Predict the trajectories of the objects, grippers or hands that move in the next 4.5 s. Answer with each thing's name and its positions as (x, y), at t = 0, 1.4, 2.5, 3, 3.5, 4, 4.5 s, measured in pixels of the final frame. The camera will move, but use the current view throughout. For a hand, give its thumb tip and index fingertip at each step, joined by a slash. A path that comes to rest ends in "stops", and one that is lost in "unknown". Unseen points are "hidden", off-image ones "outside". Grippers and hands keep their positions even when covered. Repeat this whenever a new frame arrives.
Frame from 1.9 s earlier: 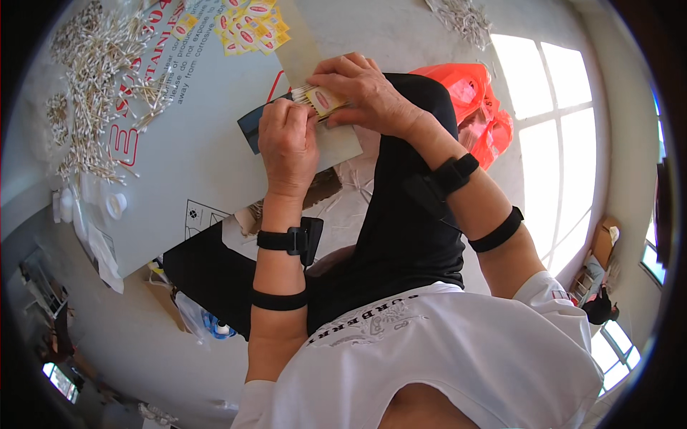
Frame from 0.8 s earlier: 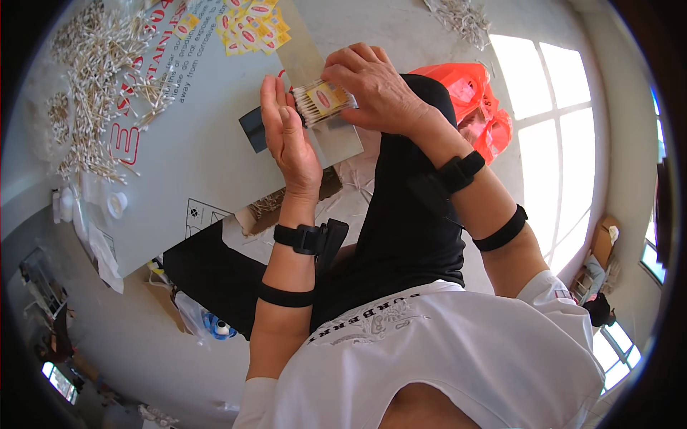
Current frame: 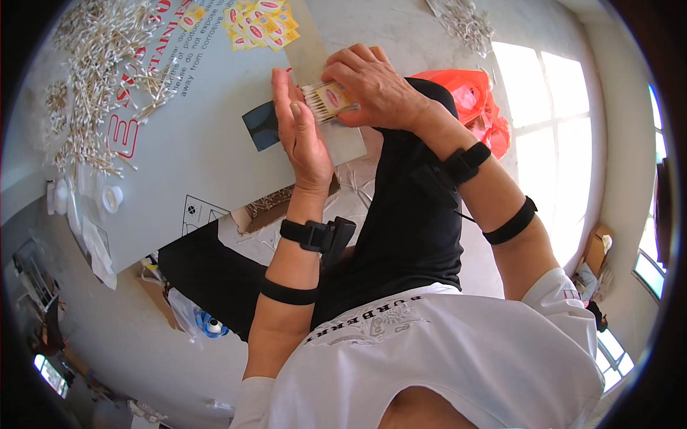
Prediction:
clear packet of cotton swabs with yellow label: (332, 100) (352, 90) (354, 90) (349, 93) (345, 92) (327, 98) (320, 101)
left hand: (296, 100)/(282, 68) (367, 136)/(314, 93) (355, 129)/(308, 91) (355, 127)/(303, 89) (362, 130)/(324, 80) (349, 136)/(309, 83) (340, 139)/(295, 87)
right hand: (346, 112)/(328, 80) (360, 66)/(363, 70) (378, 61)/(366, 70) (376, 68)/(358, 72) (365, 82)/(358, 91) (339, 106)/(342, 105) (326, 78)/(319, 88)

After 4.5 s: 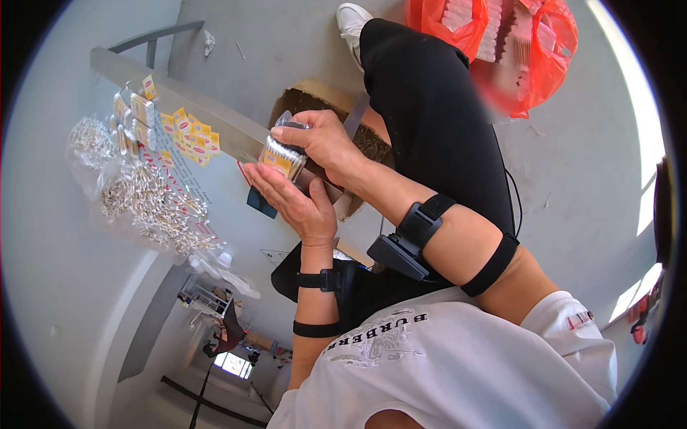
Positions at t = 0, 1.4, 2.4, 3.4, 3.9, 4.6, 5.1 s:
clear packet of cotton swabs with yellow label: (283, 156) (282, 160) (286, 157) (292, 140) stops
right hand: (272, 132)/(278, 139) (295, 154)/(311, 160) (279, 154)/(287, 146) (296, 150)/(296, 126) stops

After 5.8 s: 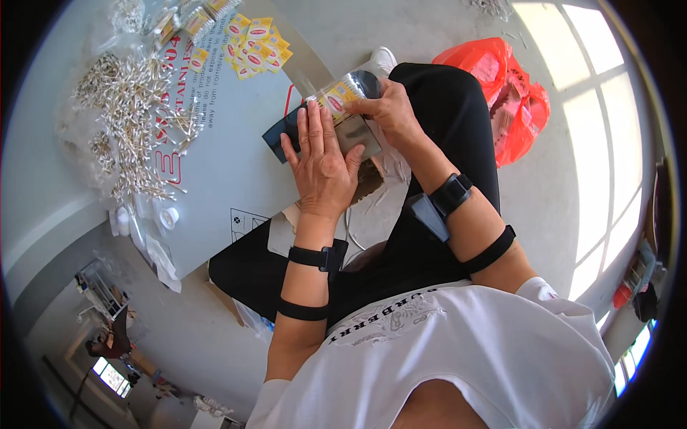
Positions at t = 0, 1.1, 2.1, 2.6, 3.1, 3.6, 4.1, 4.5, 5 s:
clear packet of cotton swabs with yellow label: (338, 101) (345, 98) (353, 96) (340, 99) stops
small bunch of wooden cotton swabs: hidden hidden hidden (236, 135) (240, 148) (241, 146) (253, 148) (263, 157) (265, 154)
left hand: (360, 146)/(321, 109) (362, 145)/(319, 118) (290, 128)/(259, 109) (238, 151)/(226, 146) (236, 165)/(220, 157) (237, 159)/(227, 154) (247, 163)/(236, 154) (233, 156)/(218, 151) (236, 147)/(229, 147)
right hand: (343, 105)/(347, 92) (360, 76)/(357, 85) (374, 79)/(391, 61) (276, 142)/(266, 127) (262, 140)/(256, 135) (275, 157)/(269, 152) (276, 156)/(243, 127) (277, 161)/(264, 143) (238, 116)/(241, 100)

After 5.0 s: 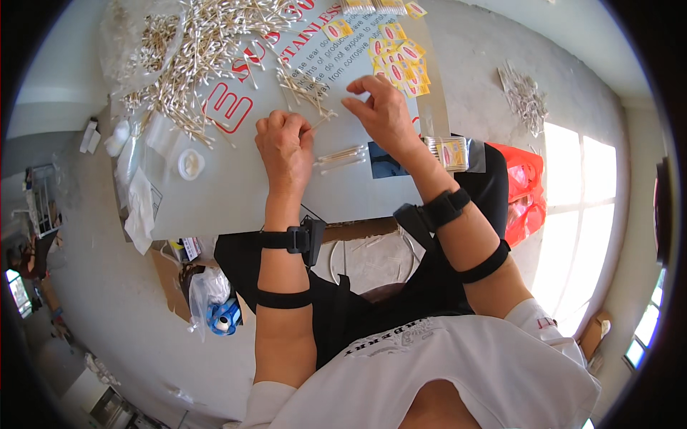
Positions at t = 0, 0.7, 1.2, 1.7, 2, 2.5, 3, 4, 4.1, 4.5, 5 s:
left hand: (308, 134)/(305, 130) (315, 142)/(313, 138) (327, 150)/(323, 132) (330, 151)/(325, 128) (327, 148)/(325, 127) (328, 145)/(324, 127) (327, 146)/(324, 128) (328, 147)/(326, 139) (329, 147)/(327, 141) (331, 147)/(327, 128) (334, 149)/(331, 135)
right hand: (340, 108)/(349, 96) (333, 92)/(343, 92) (353, 130)/(354, 128) (354, 131)/(352, 133) (354, 131)/(353, 132) (357, 159)/(359, 155) (354, 164)/(356, 155) (344, 128)/(350, 121) (336, 116)/(341, 112) (347, 123)/(351, 121) (340, 81)/(346, 77)

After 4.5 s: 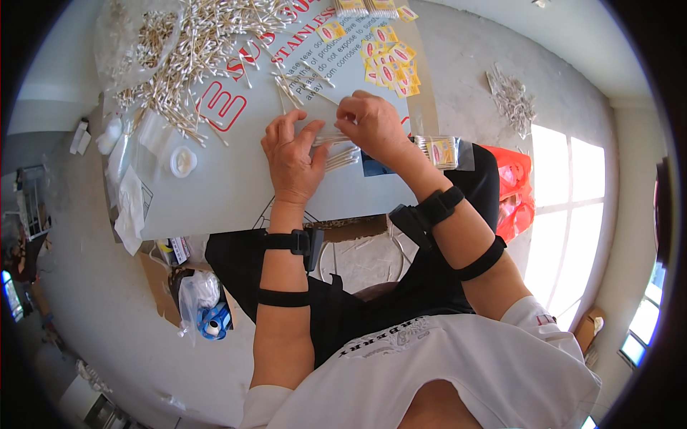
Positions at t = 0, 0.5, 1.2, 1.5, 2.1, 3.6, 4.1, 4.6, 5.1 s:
small bunch of wooden cotton swabs: (338, 153) (338, 151) (343, 154) (338, 153) (344, 151) (355, 153) (351, 158) stops
left hand: (325, 145)/(322, 126) (328, 147)/(325, 134) (328, 127)/(318, 97) (304, 109)/(286, 76) (356, 159)/(320, 122) (353, 173)/(340, 129) (360, 176)/(335, 136) stops
right hand: (341, 122)/(345, 120) (335, 81)/(341, 78) (359, 121)/(365, 122) (357, 124)/(361, 125) (346, 141)/(349, 136) (377, 129)/(371, 116) (357, 154)/(361, 148) (360, 154)/(366, 151) (357, 148)/(357, 144)

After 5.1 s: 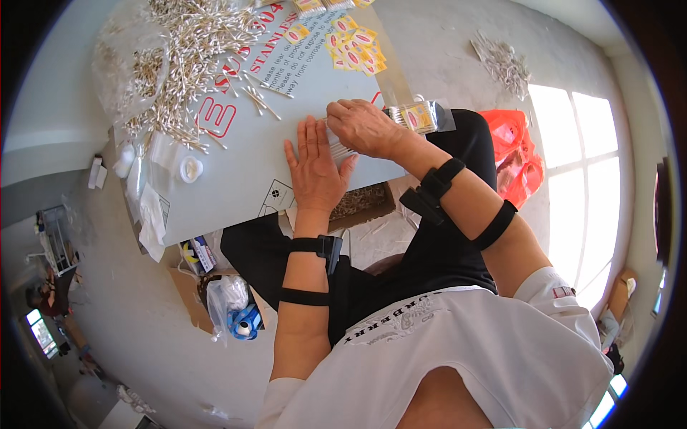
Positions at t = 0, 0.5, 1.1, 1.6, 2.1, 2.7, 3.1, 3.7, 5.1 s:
small bunch of wooden cotton swabs: (338, 144) (339, 138) (337, 137) (336, 138) (341, 139) (347, 139) (344, 140) (346, 140) (353, 135)
left hand: (351, 156)/(319, 121) (353, 156)/(322, 121) (351, 156)/(321, 122) (352, 155)/(320, 122) (327, 134)/(304, 112) (355, 154)/(326, 117) unknown
right hand: (340, 131)/(340, 128) (347, 131)/(348, 128) (349, 138)/(351, 137) (349, 134)/(347, 131) (361, 117)/(358, 102) (355, 135)/(350, 107) (353, 155)/(340, 130) (349, 155)/(342, 132) (366, 143)/(369, 141)

